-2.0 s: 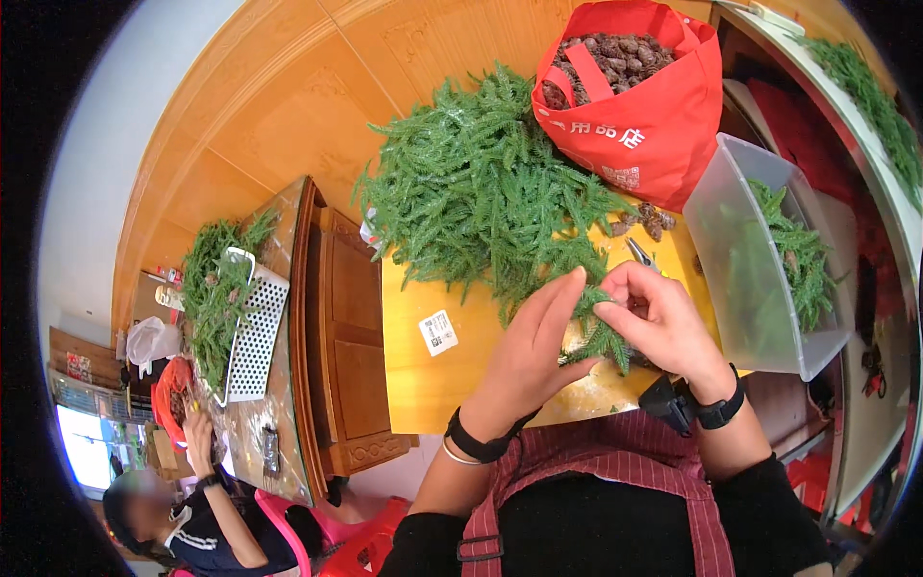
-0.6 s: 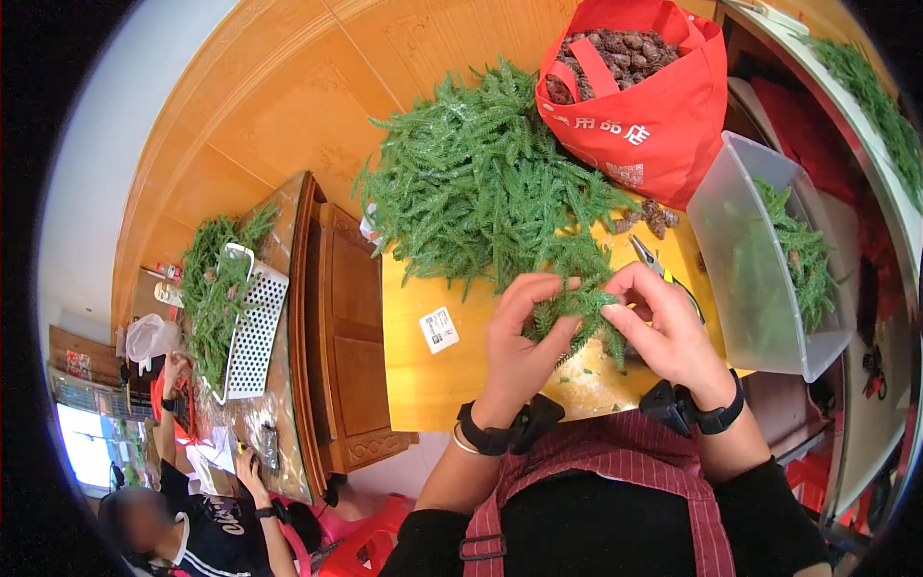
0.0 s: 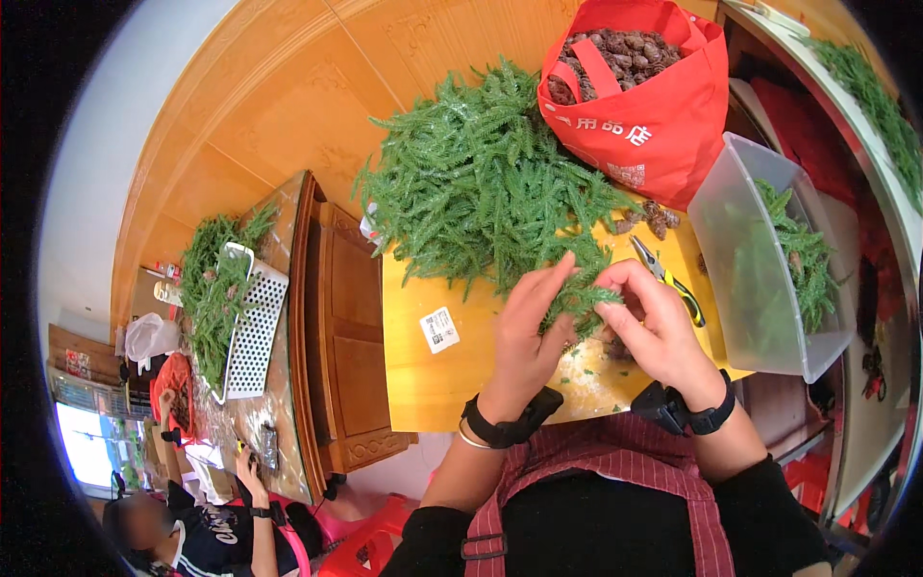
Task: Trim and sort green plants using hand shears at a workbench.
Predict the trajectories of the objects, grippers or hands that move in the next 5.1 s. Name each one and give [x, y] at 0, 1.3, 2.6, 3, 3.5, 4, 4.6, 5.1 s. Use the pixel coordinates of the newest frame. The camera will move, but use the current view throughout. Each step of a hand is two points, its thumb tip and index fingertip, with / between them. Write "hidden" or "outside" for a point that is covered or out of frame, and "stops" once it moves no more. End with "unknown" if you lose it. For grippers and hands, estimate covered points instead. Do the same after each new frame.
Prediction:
green artificial pine sprig: [580, 301] [585, 307] [588, 325] [589, 334] [577, 320] [581, 323] stops
left hand: [561, 312]/[570, 258] [567, 292]/[556, 272] [577, 308]/[578, 303] [582, 323]/[584, 317] [564, 300]/[565, 293] [564, 308]/[564, 294] [574, 321]/[571, 305] [572, 322]/[568, 306]
right hand: [603, 310]/[602, 291] [604, 303]/[607, 288] [605, 285]/[600, 300] [595, 289]/[592, 299] [590, 321]/[593, 291] [595, 321]/[597, 289] [602, 307]/[612, 299] [597, 313]/[591, 300]

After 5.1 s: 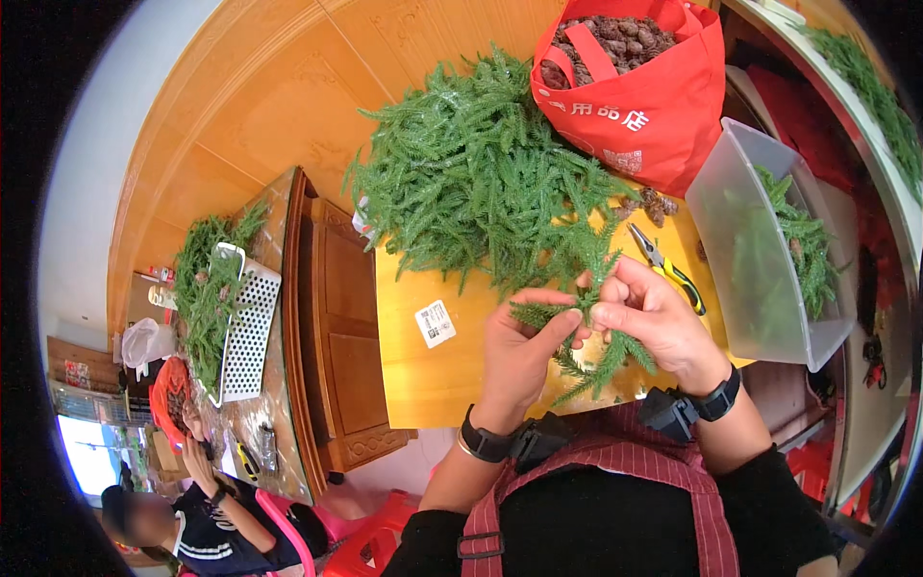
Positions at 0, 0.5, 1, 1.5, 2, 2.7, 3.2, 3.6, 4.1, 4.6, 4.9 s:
green artificial pine sprig: [587, 316] [590, 313] [590, 310] [587, 322] [584, 332] [575, 329] [574, 332] [569, 326] [559, 320] [572, 334] [585, 323]
left hand: [571, 313]/[567, 296] [575, 299]/[571, 295] [574, 293]/[573, 290] [570, 294]/[572, 289] [584, 313]/[578, 307] [581, 313]/[577, 309] [579, 312]/[574, 311] [568, 305]/[563, 303] [552, 303]/[551, 300] [569, 324]/[562, 321] [574, 314]/[570, 309]
right hand: [598, 304]/[591, 290] [592, 307]/[607, 297] [593, 302]/[614, 297] [605, 306]/[595, 295] [596, 334]/[599, 325] [597, 321]/[615, 313] [591, 331]/[607, 320] [585, 310]/[599, 303] [584, 328]/[591, 314] [596, 327]/[586, 322] [598, 315]/[595, 305]

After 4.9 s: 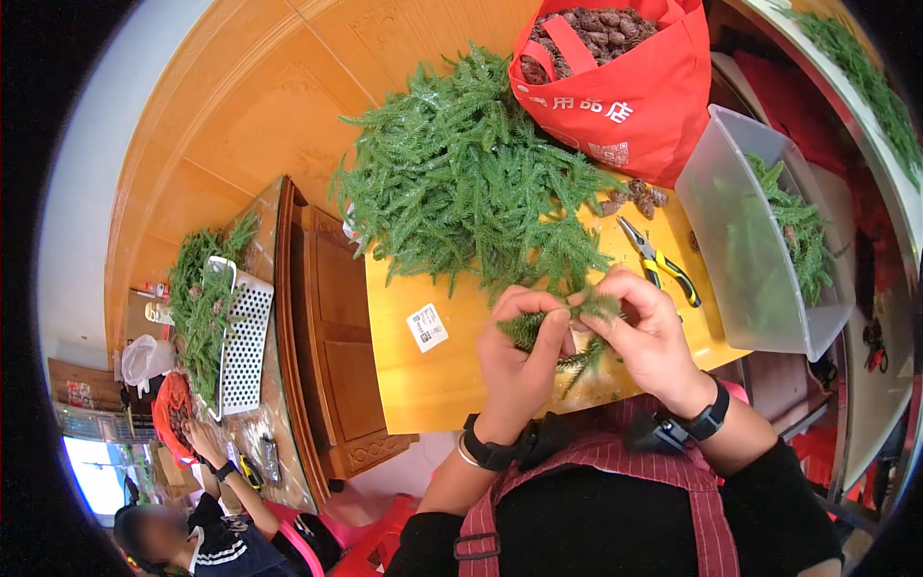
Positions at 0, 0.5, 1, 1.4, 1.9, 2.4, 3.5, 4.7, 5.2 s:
green artificial pine sprig: [574, 323] [579, 320] [585, 336] [587, 347] [576, 331] [579, 327] [594, 334] [598, 320] [600, 335]
left hand: [562, 314]/[559, 309] [571, 308]/[569, 306] [572, 316]/[568, 309] [589, 335]/[582, 323] [571, 305]/[573, 301] [562, 318]/[559, 311] [581, 330]/[575, 325] [575, 310]/[571, 304] [591, 330]/[584, 320]
right hand: [587, 314]/[584, 304] [593, 313]/[594, 290] [618, 299]/[602, 285] [606, 349]/[602, 335] [598, 310]/[611, 304] [608, 320]/[596, 313] [604, 325]/[605, 310] [621, 293]/[602, 284] [622, 328]/[596, 325]

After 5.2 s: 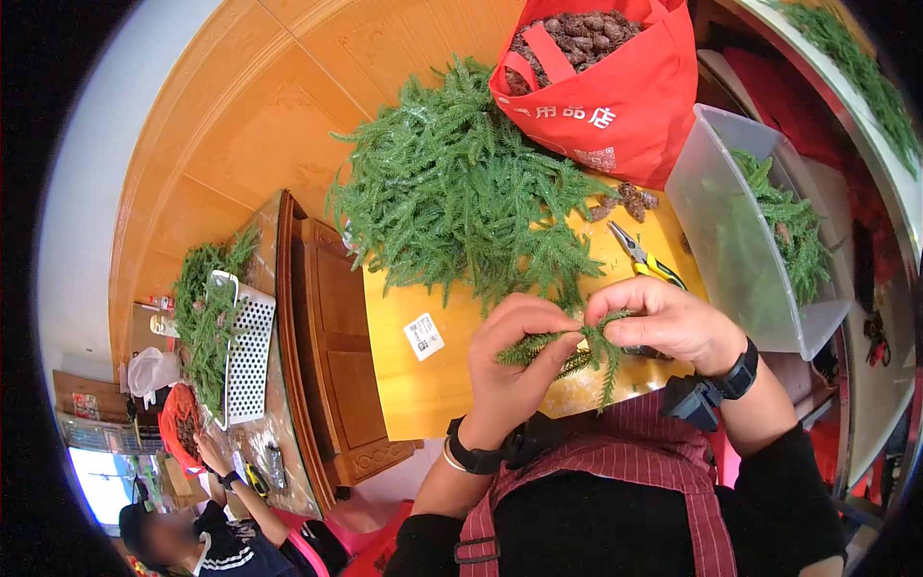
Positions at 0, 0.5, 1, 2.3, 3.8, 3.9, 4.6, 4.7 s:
green artificial pine sprig: [586, 340] [577, 340] [573, 340] [583, 335] [572, 328] [573, 328] [613, 386] [611, 381]
left hand: [576, 336]/[569, 326] [572, 324]/[568, 319] [568, 315]/[563, 314] [571, 314]/[570, 310] [553, 307]/[559, 305] [550, 306]/[557, 304] [592, 366]/[603, 300] [591, 363]/[605, 321]
right hand: [605, 333]/[583, 331] [595, 340]/[593, 332] [595, 330]/[615, 323] [604, 326]/[575, 316] [600, 328]/[608, 316] [600, 327]/[609, 316] [599, 335]/[587, 344] [597, 346]/[570, 335]

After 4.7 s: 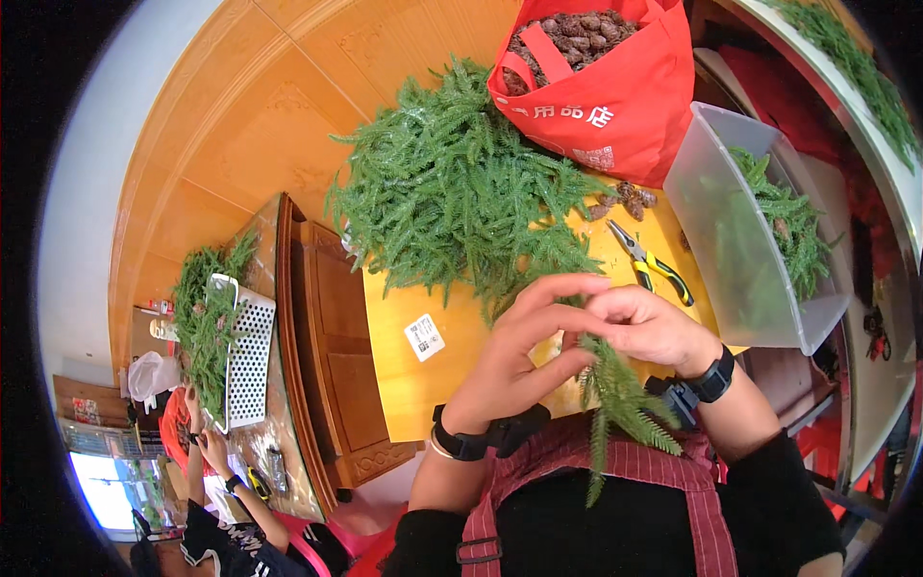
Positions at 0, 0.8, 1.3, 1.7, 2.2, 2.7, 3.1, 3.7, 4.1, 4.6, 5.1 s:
green artificial pine sprig: [610, 378] [558, 306] [563, 295] [566, 305] [566, 313] [566, 323] [560, 328] [561, 353] [563, 349] [568, 341] [570, 344]
yellow and black pliers: [643, 261] [639, 263] [640, 303] [598, 308] [600, 313] [596, 317] [589, 316] [592, 329] [596, 322] [629, 273] [600, 257]
left hand: [589, 361]/[603, 319] [541, 315]/[533, 290] [546, 313]/[539, 294] [555, 320]/[552, 302] [557, 323]/[554, 306] [559, 321]/[551, 311] [548, 328]/[542, 318] [554, 332]/[547, 323] [556, 330]/[551, 326] [542, 319]/[541, 306] [562, 315]/[560, 306]
right hand: [595, 344]/[568, 333] [657, 288]/[665, 268] [653, 360]/[643, 361] [605, 359]/[592, 353] [621, 365]/[605, 353] [623, 367]/[608, 355] [620, 360]/[609, 335] [608, 372]/[618, 345] [602, 362]/[622, 351] [645, 302]/[663, 295] [605, 368]/[568, 293]

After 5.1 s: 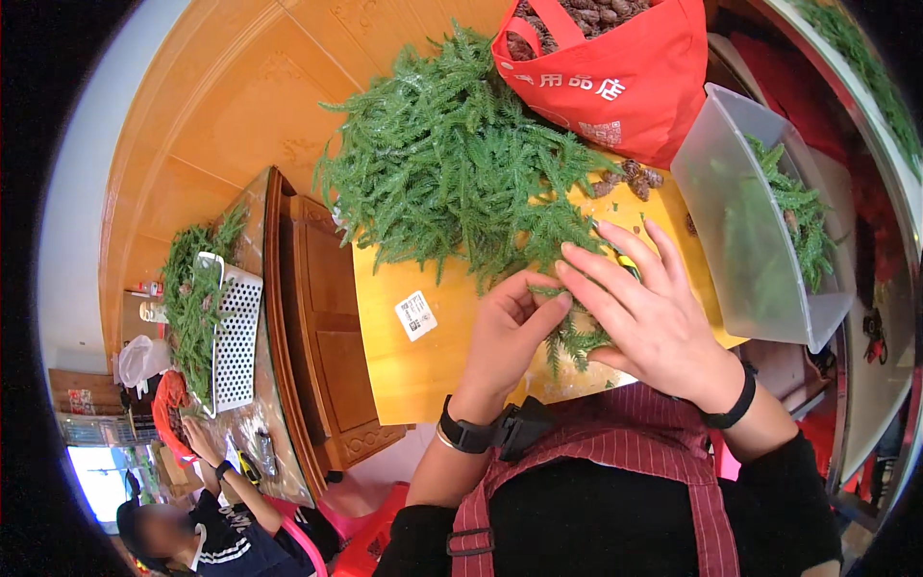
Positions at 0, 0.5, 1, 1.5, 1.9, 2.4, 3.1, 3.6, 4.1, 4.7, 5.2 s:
green artificial pine sprig: [571, 329] [573, 334] [582, 326] [580, 319] [582, 319] [581, 319] [581, 321] [556, 324] [540, 328] stops
left hand: [563, 298]/[562, 288] [562, 301]/[563, 290] [568, 355]/[578, 327] [569, 332]/[571, 320] [574, 333]/[575, 322] [573, 338]/[580, 324] [570, 340]/[575, 318] [546, 322]/[538, 288] [442, 325]/[459, 332] [432, 337]/[442, 334] [442, 339]/[453, 338]
right hand: [607, 355]/[573, 275] [605, 354]/[567, 283] [606, 346]/[575, 279] [611, 334]/[585, 271] [607, 338]/[586, 266] [616, 339]/[593, 282] [611, 342]/[592, 285] [594, 366]/[583, 284] [637, 341]/[637, 332] [634, 379]/[638, 367] [636, 375]/[632, 365]

